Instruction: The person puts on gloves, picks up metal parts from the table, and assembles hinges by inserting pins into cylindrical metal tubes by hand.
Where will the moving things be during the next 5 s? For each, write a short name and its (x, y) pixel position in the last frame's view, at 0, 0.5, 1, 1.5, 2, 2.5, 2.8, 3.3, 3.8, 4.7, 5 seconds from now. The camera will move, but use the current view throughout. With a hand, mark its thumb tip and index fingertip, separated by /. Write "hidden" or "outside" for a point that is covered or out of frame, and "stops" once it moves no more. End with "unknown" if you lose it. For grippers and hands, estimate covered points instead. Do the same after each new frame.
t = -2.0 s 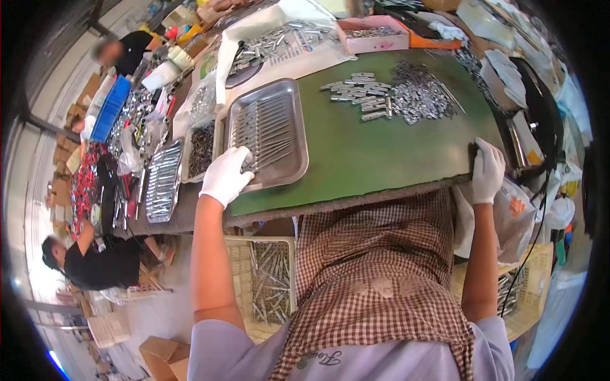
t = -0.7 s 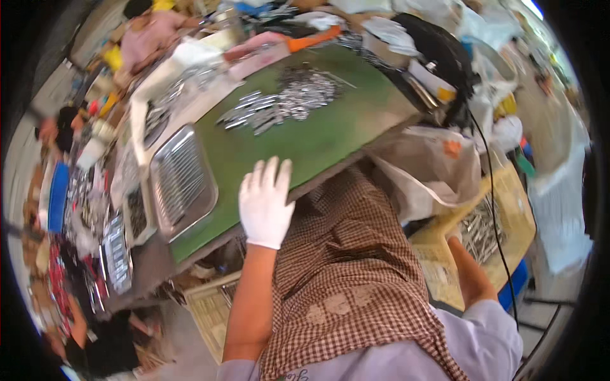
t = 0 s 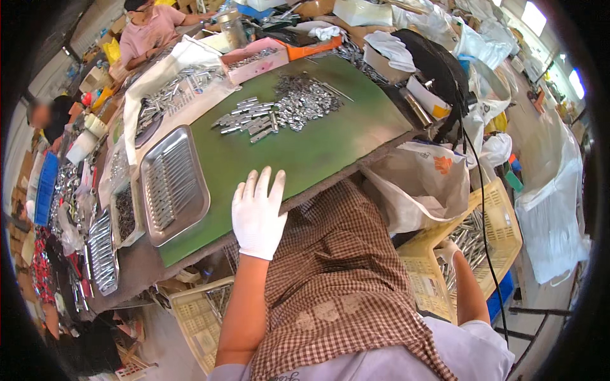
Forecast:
white woven sack with orange logo: (419, 184) (410, 187) (413, 228) (447, 229) (463, 242) (450, 234) (453, 234) (449, 233) (451, 216) (451, 242) (452, 257)
yellow plastic crate of metal parts: (464, 252) (483, 217) stops
left hand: (282, 210)/(282, 173) (281, 206)/(281, 166) (300, 203)/(289, 166) (291, 212)/(284, 169) (301, 213)/(278, 173) (289, 209)/(280, 169) (290, 211)/(281, 169) (294, 206)/(283, 169) (288, 205)/(279, 168) (302, 217)/(276, 176) (300, 227)/(263, 191)
right hand: (434, 253)/(433, 249) (433, 192)/(432, 186) (392, 201)/(393, 201) (387, 213)/(389, 214) (382, 234)/(383, 235) (380, 247)/(381, 248) (378, 245)/(380, 247) (379, 234)/(377, 235) (378, 213)/(372, 211) (344, 179)/(342, 174) (339, 169)/(337, 165)

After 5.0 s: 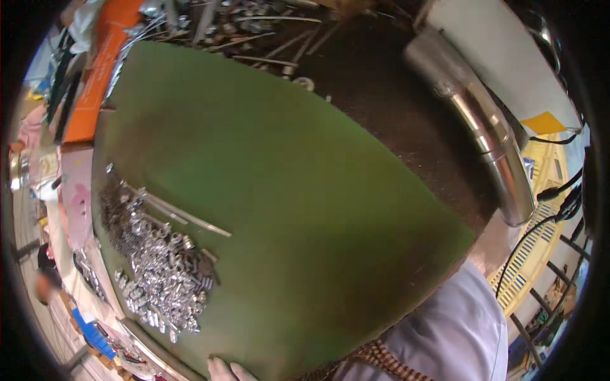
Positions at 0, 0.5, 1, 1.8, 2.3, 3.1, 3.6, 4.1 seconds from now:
white woven sack with orange logo: (496, 243) (513, 195) (514, 199) (488, 208) (437, 243) stops
bunch of thin metal rods: hidden hidden hidden hidden hidden (469, 204) (469, 314) (208, 94)
left hand: (289, 363)/(229, 357) (288, 364)/(220, 359) (290, 372)/(219, 359) (271, 353)/(234, 346) (269, 342)/(231, 339) (275, 337)/(233, 342) (279, 338)/(237, 340) (286, 341)/(240, 340)
right hand: (310, 131)/(305, 124) (350, 132)/(347, 125) (360, 129)/(357, 123) (366, 105)/(362, 99) (409, 127)/(403, 118) (464, 194)/(458, 192) (471, 300)/(463, 276) (185, 108)/(184, 65)

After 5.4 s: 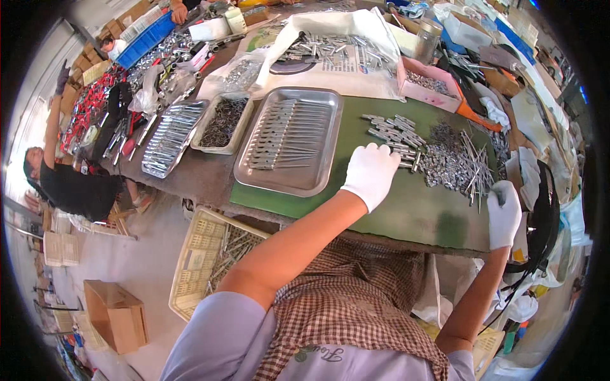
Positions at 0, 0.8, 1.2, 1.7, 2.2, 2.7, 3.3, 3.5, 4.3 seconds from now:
heavy steel socket tool: (509, 235) (509, 235) (509, 235) (509, 235) (509, 235) (509, 235) (509, 235) (509, 235) (423, 230)
short metal tube: (396, 160) (409, 212) stops
thin metal rod: hidden (422, 218) (420, 219) (432, 217) (427, 217) hidden hidden hidden (437, 216)
left hand: (388, 169)/(388, 162) (399, 215)/(402, 208) (399, 222)/(402, 215) (399, 222)/(403, 215) (401, 222)/(405, 214) (398, 223)/(399, 217) (397, 222)/(398, 215) (400, 223)/(401, 215) (402, 223)/(404, 213)
right hand: (493, 194)/(495, 188) (433, 224)/(432, 220) (430, 223)/(429, 219) (463, 202)/(463, 198) (441, 213)/(441, 209) (414, 223)/(413, 215) (410, 220)/(411, 216) (423, 227)/(425, 211) (421, 249)/(441, 218)

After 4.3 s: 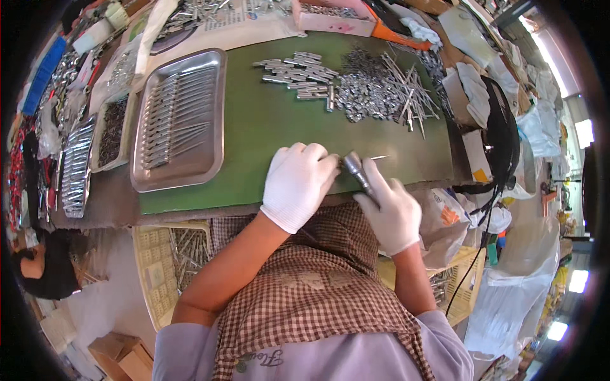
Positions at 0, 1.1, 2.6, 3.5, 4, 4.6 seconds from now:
heavy steel socket tool: (362, 177) hidden (453, 166) stops
short metal tube: (337, 165) (187, 158) (158, 168) stops
thin metal rod: (376, 158) (224, 146) (188, 157) stops
left hand: (334, 175)/(334, 163) (196, 163)/(191, 156) (324, 175)/(334, 161) (338, 181)/(338, 176) stops
right hand: (367, 198)/(381, 158) (420, 113)/(413, 103) (409, 104)/(415, 103) (386, 171)/(384, 167) (400, 125)/(400, 123) (398, 122)/(400, 122)

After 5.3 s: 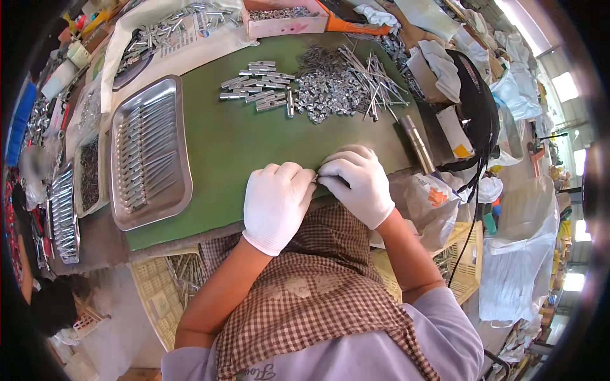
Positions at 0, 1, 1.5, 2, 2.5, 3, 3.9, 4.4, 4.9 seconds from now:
heavy steel socket tool: (417, 144) (417, 144) (343, 183) (406, 149) (441, 129) stops
short metal tube: (314, 177) (315, 177) (313, 177) (322, 179) (136, 206) stops
thin metal rod: hidden (339, 168) (357, 161) (344, 175) (154, 197) (156, 197) stops
short metal tube: hidden hidden hidden hidden hidden hidden hidden (311, 178) (325, 177)
left hand: (309, 187)/(309, 179) (310, 184)/(310, 177) (308, 184)/(308, 177) (319, 184)/(316, 179) (140, 203)/(135, 197) (160, 171)/(159, 165) (234, 137)/(235, 135) (305, 183)/(304, 181) (313, 188)/(315, 179)
right hand: (327, 179)/(328, 173) (360, 167)/(366, 144) (349, 194)/(354, 157) (412, 121)/(416, 107) (402, 107)/(404, 101) (412, 113)/(413, 107) (397, 122)/(399, 108) (374, 153)/(374, 141) (351, 177)/(346, 173)

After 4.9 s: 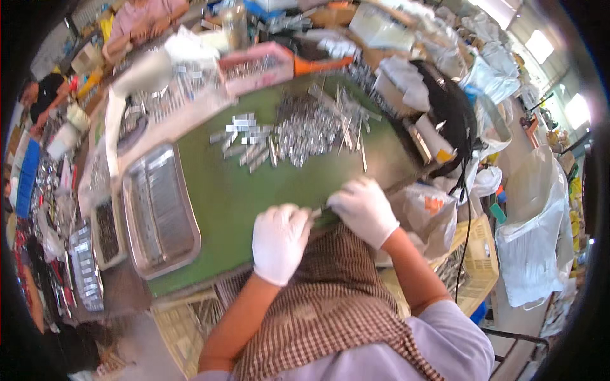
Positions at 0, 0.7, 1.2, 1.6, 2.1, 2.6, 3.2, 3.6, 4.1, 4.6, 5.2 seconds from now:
thin metal rod: (326, 207) (325, 208) (336, 199) (331, 202) hidden hidden hidden (325, 202) hidden hidden hidden
right hand: (339, 208)/(333, 205) (334, 205)/(330, 203) (341, 147)/(341, 145) (337, 177)/(331, 170) (321, 215)/(320, 210) (322, 213)/(320, 208) (323, 213)/(323, 209) (334, 202)/(335, 197) (321, 218)/(321, 211) (320, 216)/(319, 209) (322, 212)/(320, 206)

